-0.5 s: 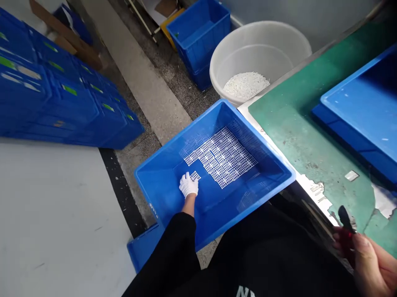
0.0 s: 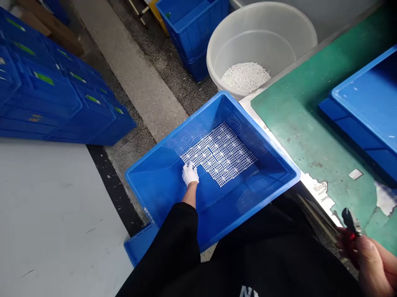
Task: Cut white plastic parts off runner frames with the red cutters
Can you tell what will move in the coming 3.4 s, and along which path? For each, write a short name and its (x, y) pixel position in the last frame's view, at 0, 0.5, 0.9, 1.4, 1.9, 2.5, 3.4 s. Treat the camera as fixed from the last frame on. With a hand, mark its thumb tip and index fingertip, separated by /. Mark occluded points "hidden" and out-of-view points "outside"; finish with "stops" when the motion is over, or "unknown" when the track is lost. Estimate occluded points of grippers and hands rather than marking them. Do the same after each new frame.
red-handled cutters: hidden (383, 228) outside outside outside outside outside
left hand: (195, 169)/(192, 163) (202, 159)/(200, 161) outside outside outside outside unknown

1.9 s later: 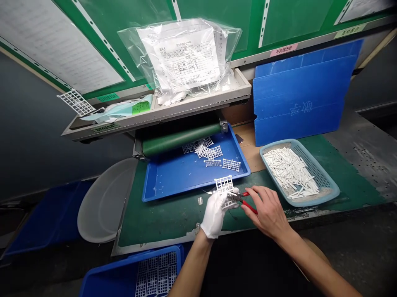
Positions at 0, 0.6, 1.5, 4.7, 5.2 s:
red-handled cutters: (243, 199) (243, 205) (297, 214) hidden (237, 233)
white plastic grid part: (226, 191) (230, 195) hidden outside hidden
left hand: (228, 191)/(236, 189) (228, 197)/(239, 201) unknown
right hand: (245, 204)/(247, 190) (245, 211)/(250, 197) (307, 223)/(288, 196) unknown

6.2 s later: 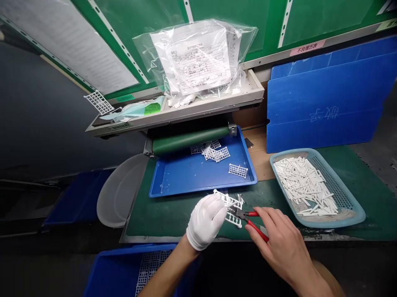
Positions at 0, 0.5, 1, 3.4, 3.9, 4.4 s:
red-handled cutters: (247, 218) (238, 256) (258, 233) (326, 200) (256, 229) (193, 256)
white plastic grid part: (229, 208) (223, 241) (238, 218) hidden outside outside
left hand: (222, 214)/(230, 210) (212, 259)/(218, 260) (220, 204)/(232, 194) unknown
right hand: (248, 226)/(252, 209) (239, 265)/(245, 241) (258, 238)/(266, 226) (331, 200)/(347, 224) unknown

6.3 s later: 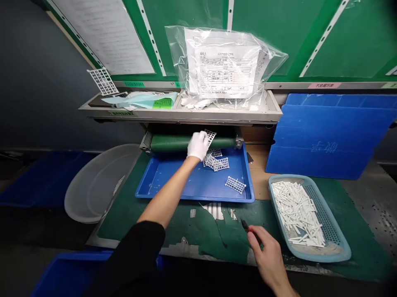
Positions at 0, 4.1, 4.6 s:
red-handled cutters: (249, 230) outside outside
white plastic grid part: (209, 138) outside outside
left hand: (207, 139)/(207, 140) outside outside/(160, 291)
right hand: (250, 234)/(248, 231) outside outside

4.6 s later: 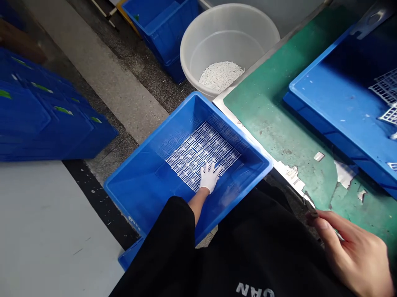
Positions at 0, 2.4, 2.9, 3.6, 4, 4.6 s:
red-handled cutters: (311, 213) outside outside outside outside outside
left hand: (218, 177)/(221, 167) (352, 139)/(352, 137) outside outside unknown
right hand: (315, 224)/(312, 220) outside/(376, 223) outside outside outside outside

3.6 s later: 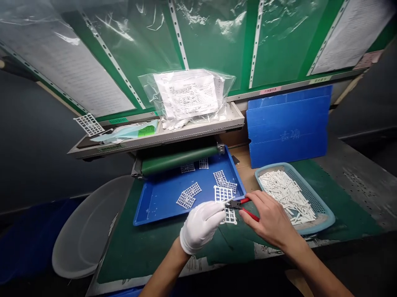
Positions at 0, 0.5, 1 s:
red-handled cutters: (241, 206) (244, 202) (297, 226)
white plastic grid part: (225, 204) (247, 188) (311, 231)
left hand: (217, 218)/(227, 214) (245, 197)/(243, 170) (285, 200)/(306, 217)
right hand: (243, 211)/(245, 200) (243, 209)/(257, 206) (301, 240)/(306, 210)

